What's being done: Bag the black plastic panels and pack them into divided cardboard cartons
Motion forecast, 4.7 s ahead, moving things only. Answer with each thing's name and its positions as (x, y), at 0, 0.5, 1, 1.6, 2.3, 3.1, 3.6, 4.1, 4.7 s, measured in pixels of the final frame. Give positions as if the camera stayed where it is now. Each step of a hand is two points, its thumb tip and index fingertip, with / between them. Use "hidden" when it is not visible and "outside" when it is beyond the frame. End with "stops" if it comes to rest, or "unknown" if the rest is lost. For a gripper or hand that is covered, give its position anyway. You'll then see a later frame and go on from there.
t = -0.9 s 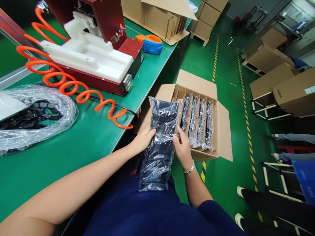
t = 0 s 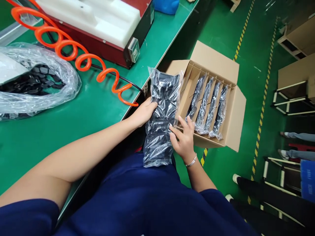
black plastic panel in clear bag: (162, 118) (162, 121) (163, 124) (166, 122) (167, 123) (166, 118) (163, 115) (165, 121) (185, 99)
left hand: (157, 103)/(163, 98) (157, 104)/(161, 100) (160, 104)/(164, 99) (162, 106)/(168, 102) (163, 106)/(168, 103) (159, 104)/(164, 101) unknown
right hand: (168, 135)/(165, 129) (199, 117)/(194, 112) (189, 108)/(190, 102) (175, 121)/(178, 107) (176, 119)/(176, 111) (174, 136)/(171, 129) (177, 142)/(173, 140) (174, 134)/(174, 123) (192, 98)/(192, 95)

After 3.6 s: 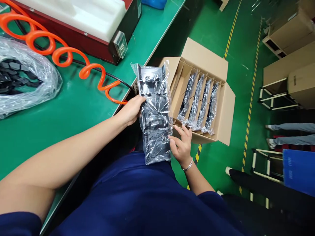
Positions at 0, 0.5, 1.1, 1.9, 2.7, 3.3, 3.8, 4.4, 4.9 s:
black plastic panel in clear bag: (155, 113) (157, 119) (177, 96) (177, 96) (177, 96) (179, 97) (182, 98) (185, 99) (189, 95)
black plastic panel in clear bag: (187, 97) (187, 97) (187, 97) (191, 94) (196, 110) (217, 126) (231, 127) (235, 122) (211, 107)
right hand: (170, 140)/(166, 138) (167, 132)/(167, 121) (184, 96)/(185, 92) (185, 105)/(190, 95) (199, 119)/(203, 109) (209, 135)/(214, 124) (218, 137)/(224, 126) (231, 132)/(228, 118) (212, 103)/(214, 95)

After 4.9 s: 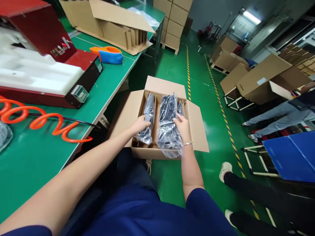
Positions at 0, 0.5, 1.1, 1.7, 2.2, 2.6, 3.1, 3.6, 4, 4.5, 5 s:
black plastic panel in clear bag: (169, 123) (159, 121) stops
black plastic panel in clear bag: (163, 113) (163, 113) (166, 119) (170, 136) (174, 147) (177, 158) (169, 166) (174, 125) (167, 123) (160, 121) (160, 121)
black plastic panel in clear bag: (172, 117) (172, 117) (172, 117) (172, 117) (172, 117) (172, 117) (172, 117) (172, 117) (172, 117) (174, 119) (167, 128)
right hand: (173, 119)/(174, 112) (162, 119)/(159, 112) (167, 126)/(168, 119) (178, 135)/(179, 127) (178, 142)/(180, 133) (182, 142)/(180, 132) (183, 142)/(180, 131) (178, 121)/(178, 114) (170, 121)/(167, 116) (174, 123)/(174, 121) unknown

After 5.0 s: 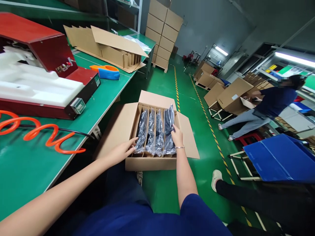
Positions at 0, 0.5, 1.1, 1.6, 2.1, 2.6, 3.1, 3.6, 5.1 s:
black plastic panel in clear bag: (162, 137) (154, 150) (144, 154) (145, 157) (171, 132) (170, 134) (167, 133) (166, 130) (166, 130)
black plastic panel in clear bag: (172, 130) (172, 130) (172, 130) (172, 130) (172, 130) (172, 130) (172, 130) (173, 127) (145, 152)
left hand: (135, 147)/(139, 139) (131, 135)/(131, 123) (132, 133)/(133, 131) (129, 131)/(131, 133) (135, 139)/(134, 136) (136, 141)/(134, 139) (137, 143)/(136, 141) (138, 146)/(139, 144) (136, 141)/(138, 132)

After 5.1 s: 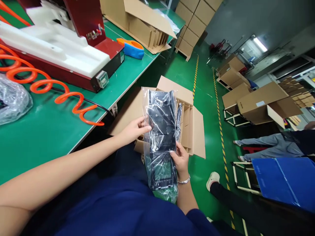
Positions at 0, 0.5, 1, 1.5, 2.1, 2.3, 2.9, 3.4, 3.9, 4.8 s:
black plastic panel in clear bag: (161, 142) (160, 146) (164, 142) (188, 130) (186, 122) (186, 122) (184, 127) stops
left hand: (153, 128)/(154, 119) (153, 126)/(152, 123) (153, 128)/(152, 121) (150, 138)/(151, 134) (152, 133)/(157, 128) (153, 132)/(158, 126) (157, 138)/(162, 132) (99, 152)/(109, 150) (98, 145)/(92, 154) unknown
right hand: (170, 152)/(171, 142) (175, 149)/(170, 139) (174, 148)/(174, 135) (193, 131)/(193, 125) (185, 131)/(184, 125) (181, 129)/(181, 122) (166, 134)/(168, 126) (164, 154)/(167, 138) (164, 155)/(165, 140) outside

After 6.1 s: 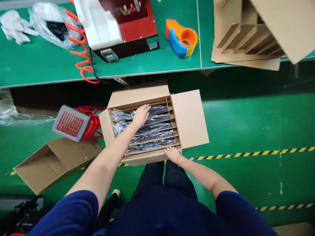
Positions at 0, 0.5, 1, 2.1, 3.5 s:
left hand: (148, 114)/(151, 108) (152, 112)/(155, 109) (163, 123)/(170, 117) (164, 119)/(169, 118) (165, 130)/(169, 115)
right hand: (169, 154)/(166, 152) (166, 169)/(165, 170) (170, 179)/(169, 179) (169, 118)/(170, 111) (168, 119)/(168, 109)

